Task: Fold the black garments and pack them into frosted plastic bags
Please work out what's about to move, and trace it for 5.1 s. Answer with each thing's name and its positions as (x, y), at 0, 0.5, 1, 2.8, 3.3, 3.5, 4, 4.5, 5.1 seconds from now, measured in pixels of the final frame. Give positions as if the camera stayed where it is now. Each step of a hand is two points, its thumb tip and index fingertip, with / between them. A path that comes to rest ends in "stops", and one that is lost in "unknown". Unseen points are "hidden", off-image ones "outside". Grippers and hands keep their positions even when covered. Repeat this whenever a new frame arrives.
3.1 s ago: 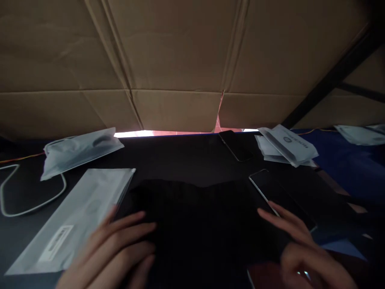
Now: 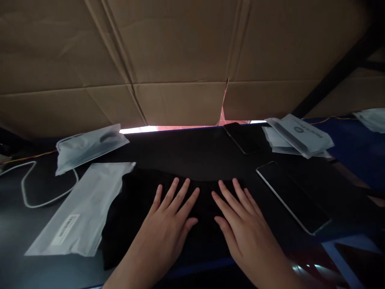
frosted zip bag with barcode label: (84, 209) (84, 209) (84, 209) hidden (161, 200) (150, 213) (156, 197) (165, 207) (165, 204)
black garment: (183, 213) (178, 211) (212, 213) (214, 203) (214, 203) (214, 203) (208, 208) (248, 218) (204, 203)
right hand: (219, 216)/(211, 193) (225, 218)/(227, 190) (239, 214)/(237, 190) (255, 210)/(247, 197) (180, 228)/(164, 230) (178, 241)/(167, 248) (212, 236)/(192, 216) (240, 227)/(227, 200) (175, 239)/(171, 239)

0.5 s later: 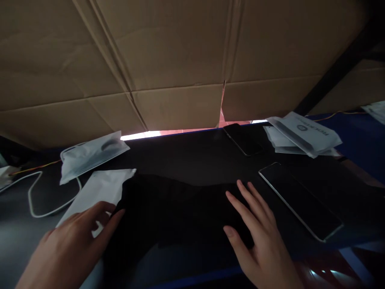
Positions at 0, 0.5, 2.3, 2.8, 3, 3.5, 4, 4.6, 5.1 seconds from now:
frosted zip bag with barcode label: (96, 197) (96, 197) hidden (159, 210) (147, 224) (154, 206) (163, 216) (162, 215) (177, 232)
black garment: (177, 218) (212, 220) (213, 210) (213, 210) (213, 210) (207, 216) (246, 227) (203, 210) (210, 227)
right hand: (226, 225)/(227, 195) (240, 220)/(237, 195) (257, 216)/(247, 203) (177, 238)/(160, 240) (177, 251)/(166, 258) (212, 244)/(190, 224) (240, 236)/(223, 209) (174, 248)/(171, 248) (200, 271)/(184, 224)

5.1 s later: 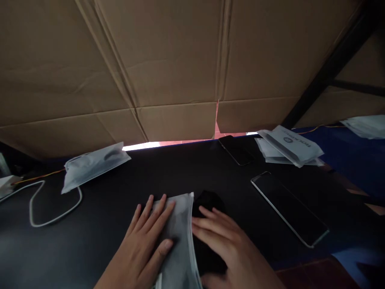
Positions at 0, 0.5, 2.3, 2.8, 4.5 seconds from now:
frosted zip bag with barcode label: (174, 237) (178, 239) (176, 235) (178, 256) (174, 234)
black garment: (205, 233) (193, 238) hidden (177, 258) (174, 237)
left hand: (165, 237)/(173, 206) (180, 233)/(185, 199) (183, 224)/(188, 196) (189, 189)/(187, 187) (173, 167)/(172, 175)
right hand: (195, 278)/(180, 231) (173, 276)/(166, 285) unknown

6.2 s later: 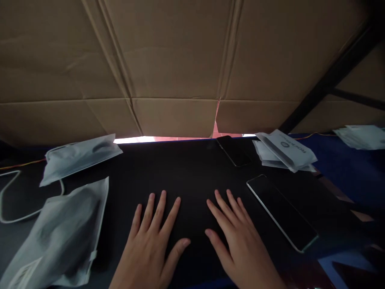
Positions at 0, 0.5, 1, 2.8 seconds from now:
frosted zip bag with barcode label: (63, 237) (120, 223) (160, 213) (173, 223)
black garment: (65, 233) (120, 221) (159, 213) (175, 220)
right hand: (209, 228)/(206, 201) (208, 226)/(206, 201) (210, 225)/(207, 202) (210, 242)/(205, 234)

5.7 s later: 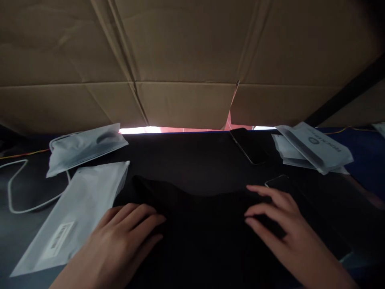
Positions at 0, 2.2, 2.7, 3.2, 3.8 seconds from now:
black garment: (192, 233) (182, 223) (190, 226) (204, 233) (213, 224)
left hand: (159, 232)/(168, 215) (195, 256)/(210, 223) (115, 216)/(117, 222) (179, 215)/(171, 221) (192, 231)/(202, 199)
right hand: (250, 211)/(247, 208) (232, 240)/(214, 221) (254, 229)/(251, 209) (254, 229)/(251, 211) (266, 229)/(256, 211)

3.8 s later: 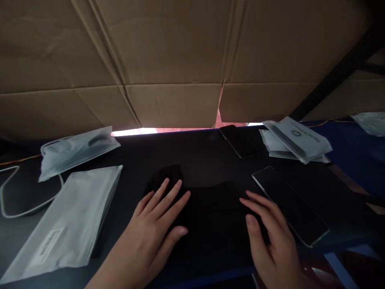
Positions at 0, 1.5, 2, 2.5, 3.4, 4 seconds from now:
frosted zip bag with barcode label: (67, 221) (67, 221) (67, 221) (131, 214) (144, 210) (153, 207)
black garment: (202, 215) (194, 212) (190, 216) (190, 216) (195, 211) (210, 219)
left hand: (182, 222)/(190, 192) (220, 240)/(220, 206) unknown
right hand: (249, 216)/(241, 200) (254, 216)/(244, 202) (255, 214)/(245, 201) (192, 251)/(173, 244) (164, 286)/(159, 238) (219, 249)/(203, 233)

